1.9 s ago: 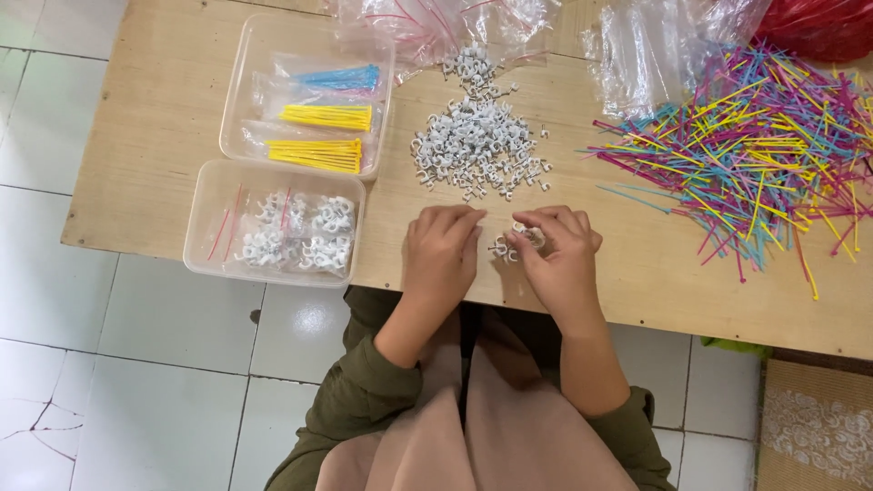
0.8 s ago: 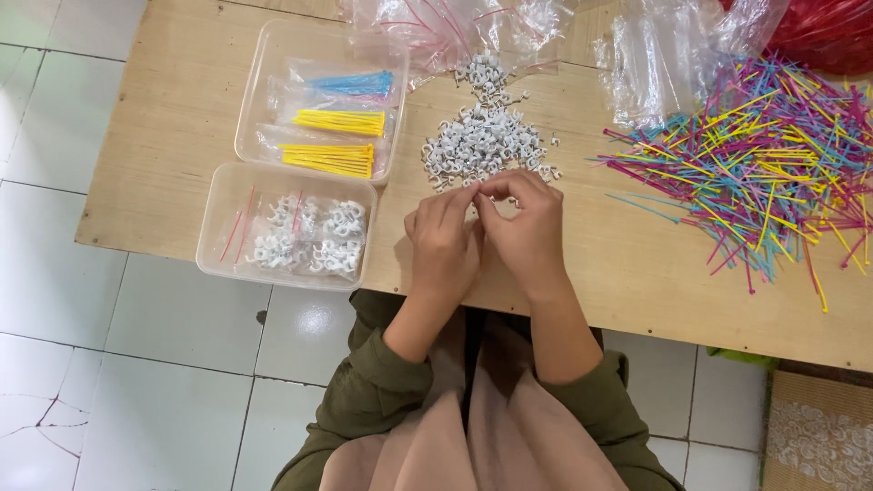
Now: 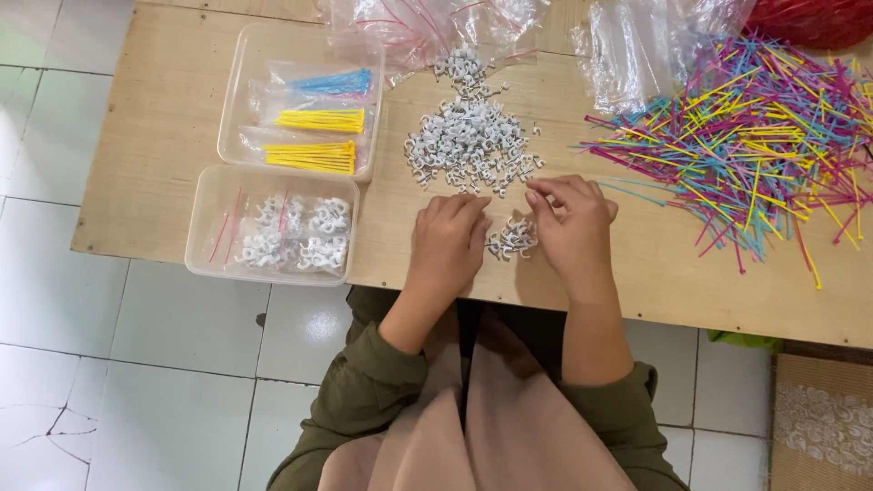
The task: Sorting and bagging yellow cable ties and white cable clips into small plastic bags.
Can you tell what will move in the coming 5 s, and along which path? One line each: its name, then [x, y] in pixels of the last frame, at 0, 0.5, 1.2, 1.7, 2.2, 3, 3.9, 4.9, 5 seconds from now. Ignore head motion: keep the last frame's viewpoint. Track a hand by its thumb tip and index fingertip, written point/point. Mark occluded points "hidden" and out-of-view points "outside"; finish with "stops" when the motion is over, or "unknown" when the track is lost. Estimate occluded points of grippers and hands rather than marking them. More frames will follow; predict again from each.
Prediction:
left hand: [489, 220]/[488, 201] [493, 199]/[499, 177] [505, 176]/[508, 161] [523, 182]/[519, 179] [510, 189]/[511, 184] [494, 149]/[501, 139] [529, 185]/[526, 177] [471, 103]/[462, 94] [460, 96]/[447, 87]
right hand: [526, 195]/[527, 184] [551, 160]/[541, 152] [514, 156]/[519, 151] [530, 171]/[530, 173] [541, 176]/[538, 172] [532, 133]/[529, 122] [531, 181]/[531, 166] [517, 107]/[507, 96] [518, 99]/[509, 86]

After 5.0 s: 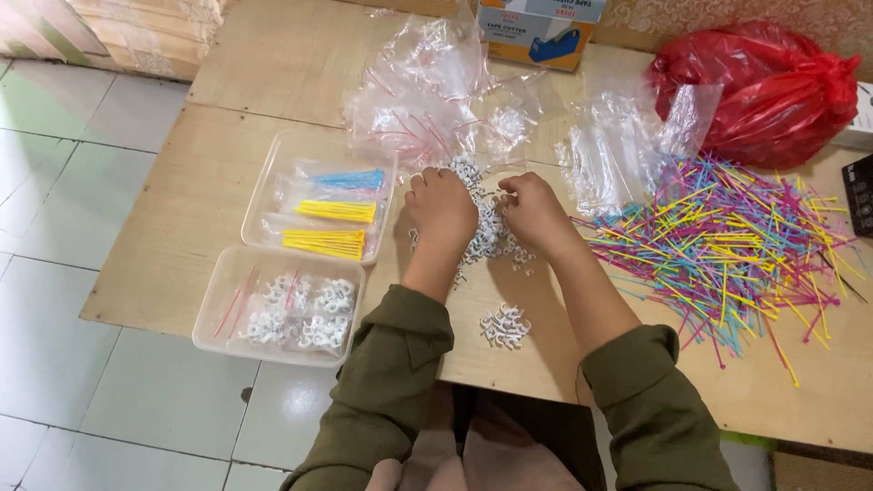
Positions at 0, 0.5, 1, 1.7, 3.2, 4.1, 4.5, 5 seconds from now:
small clear zip bag: hidden hidden hidden [496, 163] [523, 317] [509, 353] [487, 376] [449, 352]
small bunch of white cable clips: [465, 172] [472, 165] [487, 193] hidden hidden hidden hidden hidden
left hand: [458, 195]/[447, 186] [463, 174]/[458, 153] [478, 173]/[471, 182] [482, 175]/[481, 173] [521, 317]/[491, 273] [528, 359]/[536, 322] [500, 370]/[509, 349] [467, 349]/[467, 332]
right hand: [508, 200]/[501, 188] [483, 178]/[467, 153] [507, 186]/[483, 181] [506, 177]/[505, 175] [590, 349]/[586, 332] [517, 363]/[520, 366] [489, 374]/[492, 371] [532, 345]/[532, 334]

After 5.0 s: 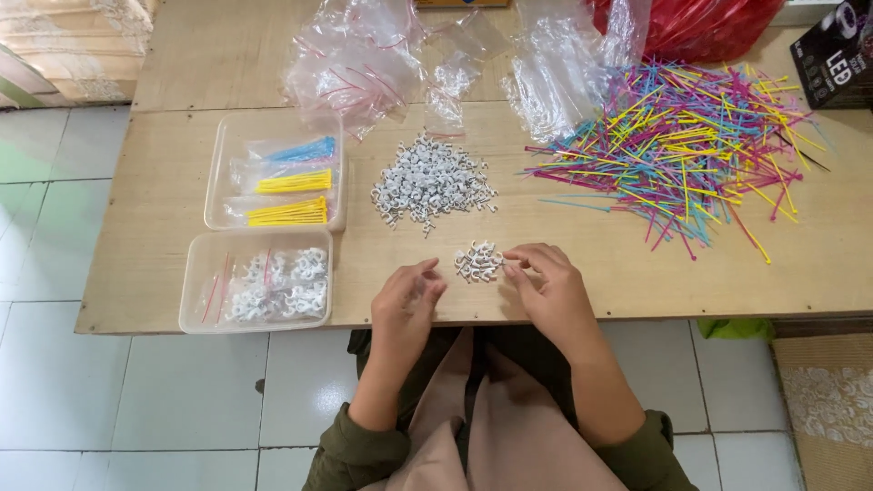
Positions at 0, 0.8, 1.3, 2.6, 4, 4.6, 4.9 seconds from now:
small clear zip bag: [426, 289] [454, 288] [486, 297] [477, 292] [478, 285] [443, 289] [460, 288]
white cable clip: [501, 261] [521, 252] [496, 285] hidden hidden hidden hidden
white cable clip: hidden hidden hidden hidden hidden [488, 261] [505, 258]
left hand: [443, 283]/[439, 267] [475, 296]/[455, 260] [507, 308]/[487, 267] [504, 304]/[481, 262] [499, 298]/[477, 258] [466, 296]/[442, 263] [482, 300]/[458, 264]
right hand: [506, 267]/[503, 257] [523, 250]/[524, 244] [499, 298]/[502, 276] [516, 286]/[520, 278] [506, 281]/[508, 276] [492, 271]/[490, 264] [512, 256]/[503, 255]

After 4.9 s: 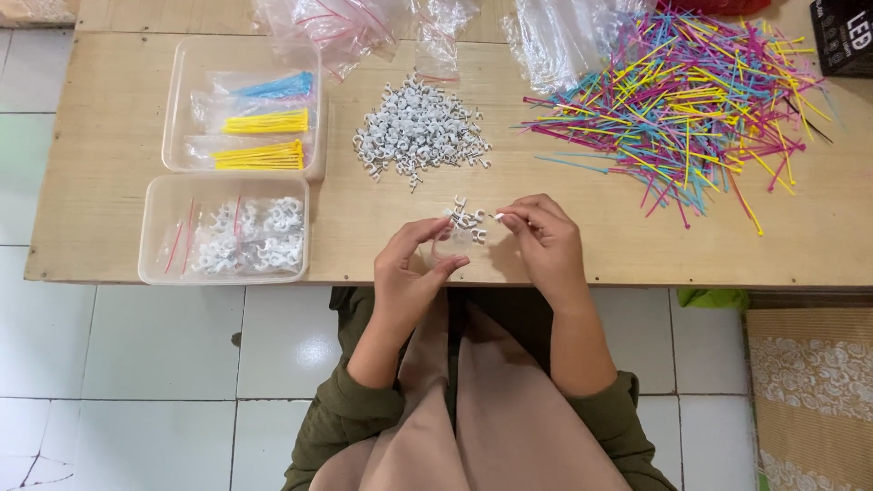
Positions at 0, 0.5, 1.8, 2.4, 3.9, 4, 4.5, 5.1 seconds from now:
small clear zip bag: [449, 245] [462, 252] [445, 241] [466, 247] [463, 245] [462, 239] [441, 227] [471, 238]
white cable clip: hidden hidden [478, 234] [520, 223] hidden hidden hidden hidden
left hand: [471, 259]/[448, 219] [487, 268]/[467, 224] [467, 252]/[442, 214] [488, 259]/[469, 217] [484, 260]/[464, 217] [483, 257]/[462, 214] [459, 241]/[436, 199] [498, 253]/[479, 214]
right hand: [506, 214]/[496, 213] [510, 220]/[498, 204] [489, 237]/[489, 223] [527, 220]/[511, 212] [474, 245]/[471, 217] [487, 226]/[481, 207] [478, 226]/[475, 218] [492, 233]/[485, 224]

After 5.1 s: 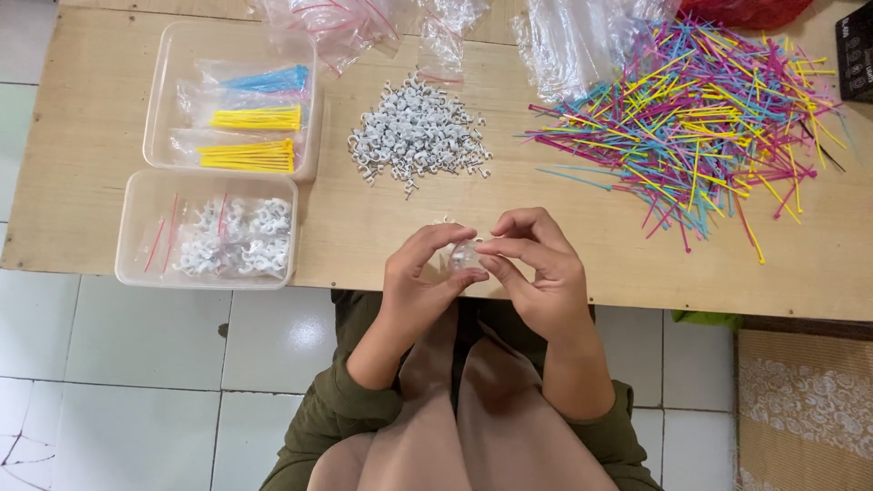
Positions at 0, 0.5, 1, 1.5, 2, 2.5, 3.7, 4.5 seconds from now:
small clear zip bag: [462, 256] [425, 242] [465, 257] [458, 250] [420, 239] [464, 255] [456, 258] [408, 241]
white cable clip: hidden hidden hidden hidden [464, 240] [518, 242] hidden hidden
left hand: [489, 273]/[472, 232] [446, 253]/[423, 214] [488, 274]/[470, 230] [479, 267]/[463, 226] [441, 250]/[416, 211] [484, 272]/[466, 228] [483, 277]/[463, 231] [428, 251]/[403, 213]
right hand: [484, 254]/[476, 245] [479, 244]/[477, 235] [490, 257]/[488, 252] [474, 262]/[479, 250] [467, 246]/[469, 235] [518, 238]/[519, 233] [499, 261]/[510, 249] [465, 228]/[467, 219]

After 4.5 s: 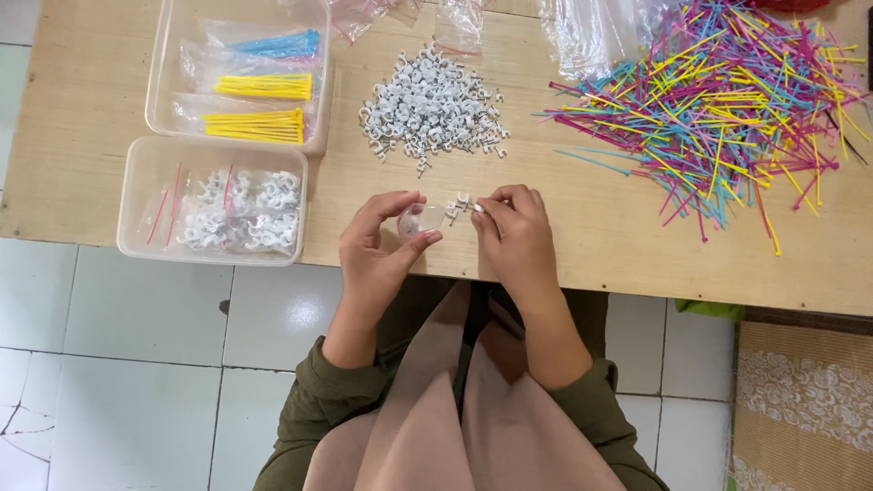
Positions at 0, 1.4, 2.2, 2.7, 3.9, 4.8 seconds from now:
small clear zip bag: [421, 221] [444, 224] [435, 228] [419, 223] [428, 226] [466, 238]
left hand: [442, 232]/[418, 192] [467, 240]/[443, 198] [458, 245]/[432, 202] [441, 237]/[416, 197] [450, 237]/[426, 199] [489, 251]/[466, 212]
right hand: [478, 210]/[480, 201] [482, 209]/[487, 198] [500, 207]/[492, 193] [459, 210]/[454, 204] [469, 216]/[466, 195] [508, 230]/[495, 205]

